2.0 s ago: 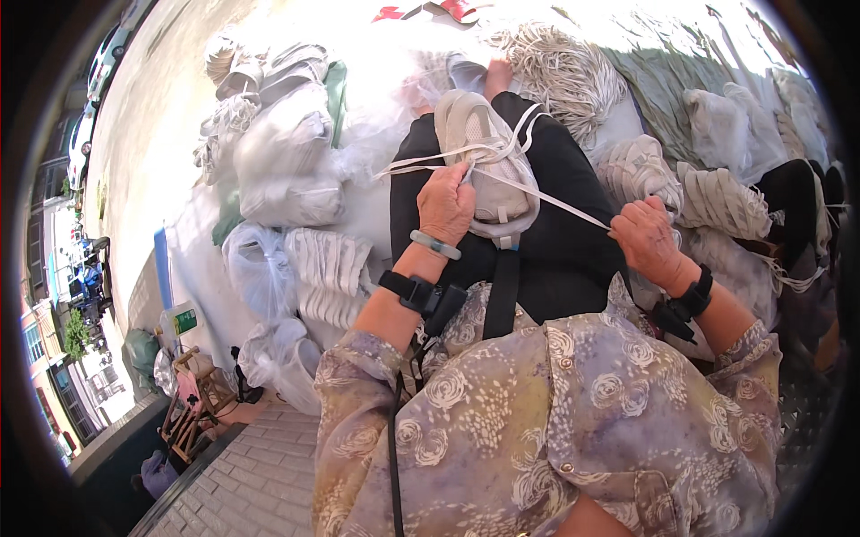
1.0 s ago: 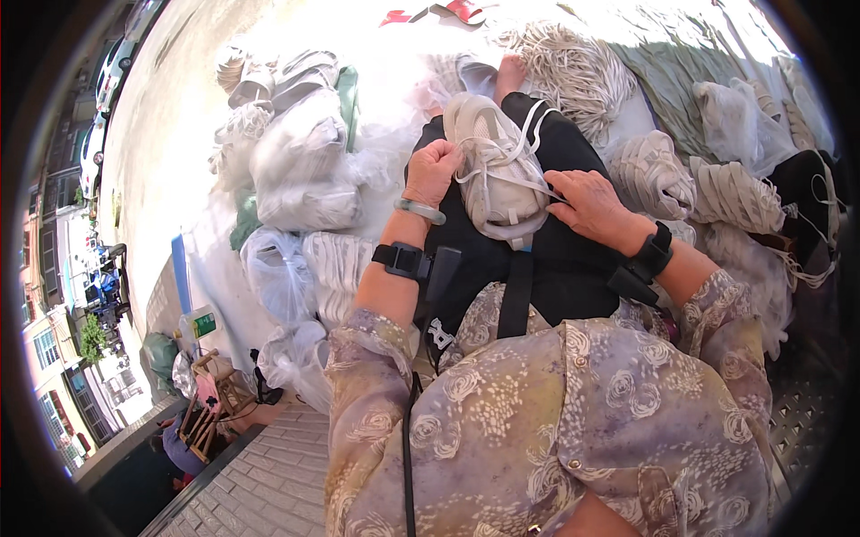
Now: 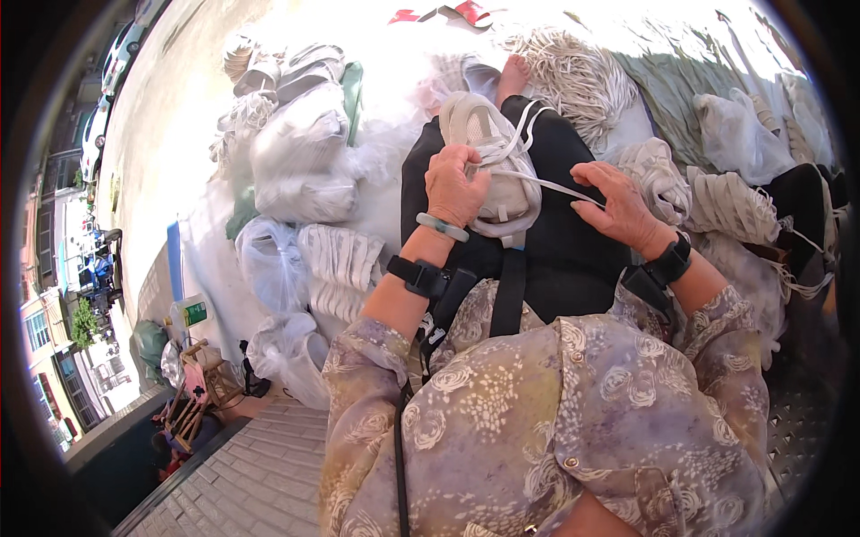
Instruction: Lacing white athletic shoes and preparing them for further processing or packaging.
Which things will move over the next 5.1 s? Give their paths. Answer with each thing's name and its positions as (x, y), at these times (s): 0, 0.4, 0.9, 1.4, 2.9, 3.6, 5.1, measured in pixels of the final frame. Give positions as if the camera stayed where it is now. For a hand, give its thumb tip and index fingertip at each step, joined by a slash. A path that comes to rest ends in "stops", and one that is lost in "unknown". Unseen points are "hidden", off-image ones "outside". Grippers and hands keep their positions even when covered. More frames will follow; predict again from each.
left hand: (483, 176)/(476, 161) (494, 165)/(491, 158) (498, 168)/(493, 158) (352, 249)/(349, 248) (489, 184)/(477, 182) (413, 252)/(405, 260) (391, 227)/(383, 230)
right hand: (581, 206)/(580, 178) (510, 184)/(514, 159) (517, 174)/(510, 163) (531, 180)/(517, 147) (540, 133)/(544, 130) (527, 163)/(524, 158) (538, 180)/(541, 168)

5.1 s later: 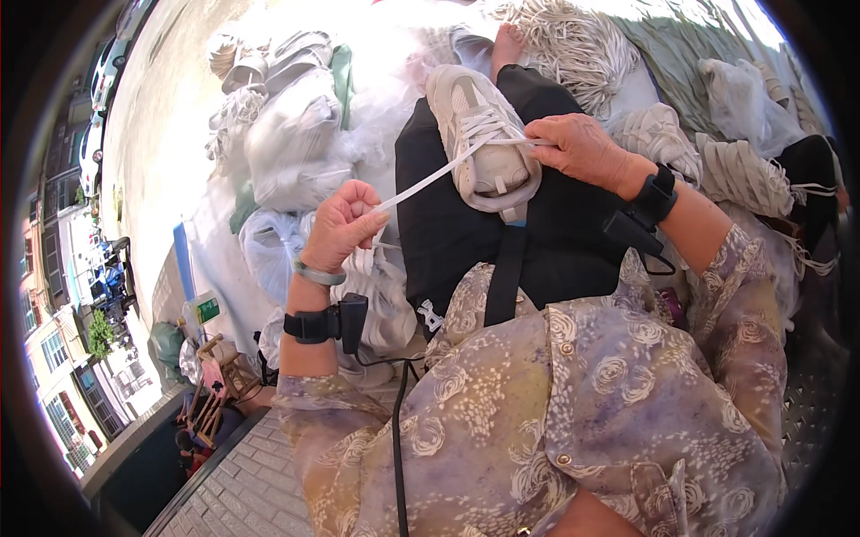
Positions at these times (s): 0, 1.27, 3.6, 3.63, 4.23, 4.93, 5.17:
white athletic shoe: (484, 138) (466, 144) (488, 132) (488, 133) (481, 130) stops
left hand: (382, 213)/(375, 216) (325, 270)/(330, 287) (455, 129)/(453, 131) (455, 129)/(452, 131) (486, 156)/(454, 141) (473, 158)/(475, 137) (483, 161)/(478, 140)
right hand: (536, 152)/(538, 140) (673, 138)/(675, 157) (527, 121)/(539, 117) (528, 120)/(539, 118) (517, 145)/(511, 137) (490, 147)/(486, 138) (530, 153)/(523, 142)

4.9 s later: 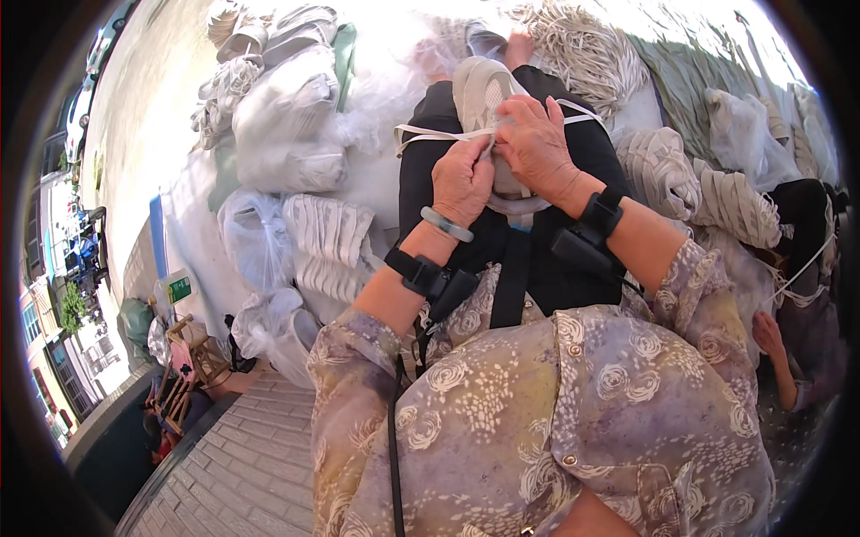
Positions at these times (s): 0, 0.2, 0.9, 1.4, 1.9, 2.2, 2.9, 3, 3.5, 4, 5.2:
white shoelace: (492, 129) (505, 129) (510, 135) (520, 129) (516, 130) (518, 130) (522, 133) (520, 133) (514, 128) (512, 122) (516, 134)
left hand: (486, 159)/(490, 138) (496, 163)/(493, 141) (595, 206)/(594, 203) (513, 154)/(512, 150) (492, 168)/(489, 158) (501, 164)/(491, 155) (499, 164)/(497, 157) (500, 163)/(497, 154) (499, 160)/(500, 150) (508, 144)/(500, 137) (397, 119)/(397, 111)
right hand: (504, 149)/(501, 140) (545, 161)/(539, 150) (618, 213)/(623, 210) (552, 175)/(553, 155) (540, 173)/(548, 150) (542, 172)/(549, 159) (549, 171)/(548, 158) (547, 171)/(547, 158) (539, 158)/(536, 147) (542, 147)/(534, 145) (667, 189)/(681, 197)

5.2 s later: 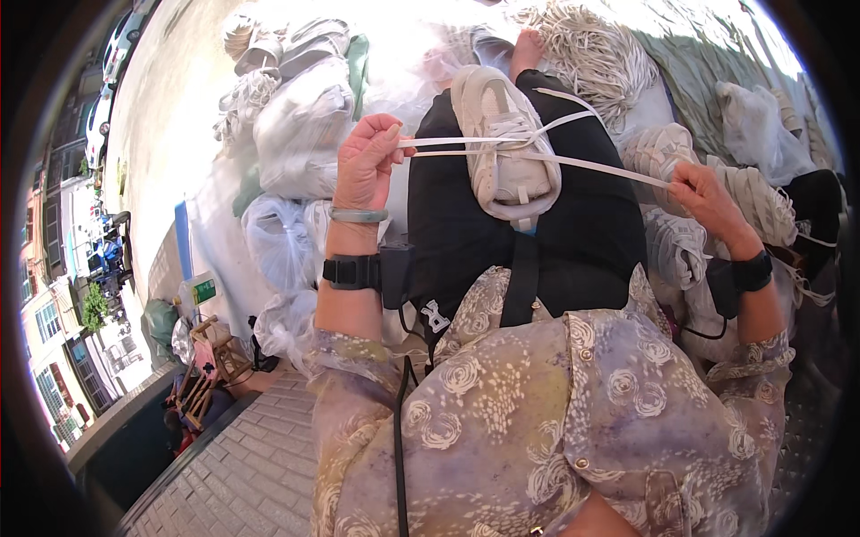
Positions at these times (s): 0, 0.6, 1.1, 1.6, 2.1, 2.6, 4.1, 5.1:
white shoelace: (511, 138) (517, 138) (511, 140) (506, 149) (511, 144) (524, 137) stops
left hand: (395, 130)/(396, 122) (499, 169)/(491, 140) (488, 176)/(483, 151) (484, 172)/(483, 149) (501, 168)/(505, 145) (512, 172)/(515, 154) (512, 165)/(508, 152) (513, 164)/(510, 148)
right hand: (671, 185)/(685, 192) (765, 246)/(772, 255) (561, 92)/(564, 87) (541, 96)/(537, 93) (533, 93)/(535, 93) (544, 139)/(544, 139) (556, 100)/(555, 115) (541, 127)/(544, 133)

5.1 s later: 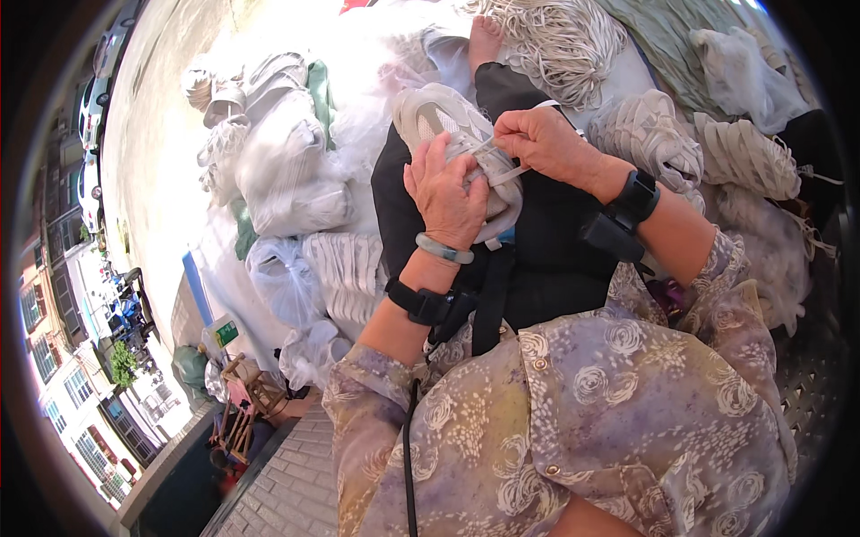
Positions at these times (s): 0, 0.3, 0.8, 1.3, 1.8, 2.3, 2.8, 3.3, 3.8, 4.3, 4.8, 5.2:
left hand: (477, 181)/(471, 165) (477, 181)/(469, 165) (483, 181)/(477, 164) (479, 169)/(476, 159) (481, 164)/(473, 161) (318, 285)/(314, 283) (397, 210)/(387, 199) (461, 178)/(450, 163) (464, 177)/(451, 174) (468, 178)/(454, 182) (456, 185)/(445, 191) (392, 266)/(385, 278)
right hand: (496, 138)/(502, 143) (491, 144)/(498, 143) (485, 149)/(492, 145) (499, 179)/(505, 156) (499, 179)/(505, 166) (508, 182)/(507, 147) (508, 144)/(504, 137) (503, 124)/(507, 127) (508, 141)/(507, 133) (497, 152)/(508, 145) (496, 146)/(497, 145) (492, 143)/(497, 148)

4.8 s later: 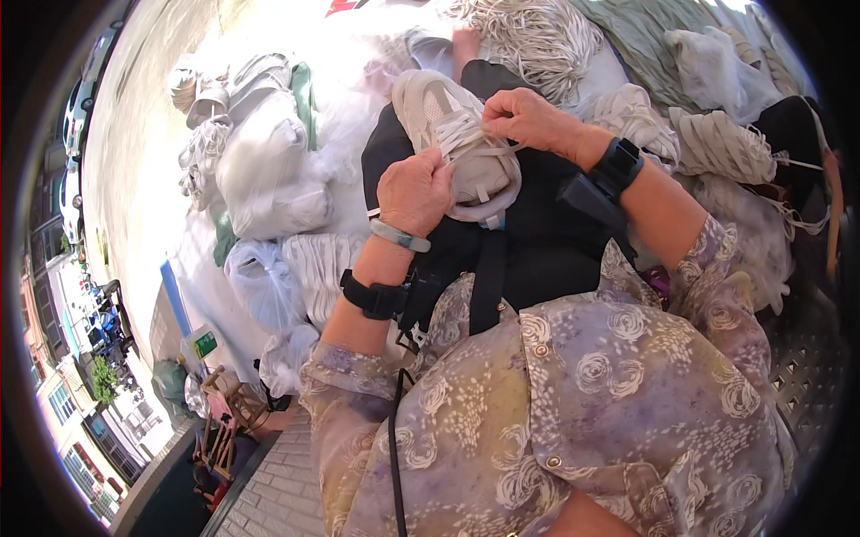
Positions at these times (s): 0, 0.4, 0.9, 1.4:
left hand: (447, 166)/(436, 173) (382, 246)/(375, 260) (384, 258)/(374, 267) (337, 236)/(333, 234)
right hand: (486, 129)/(487, 129) (481, 127)/(486, 133) (502, 137)/(503, 136) (514, 142)/(516, 138)

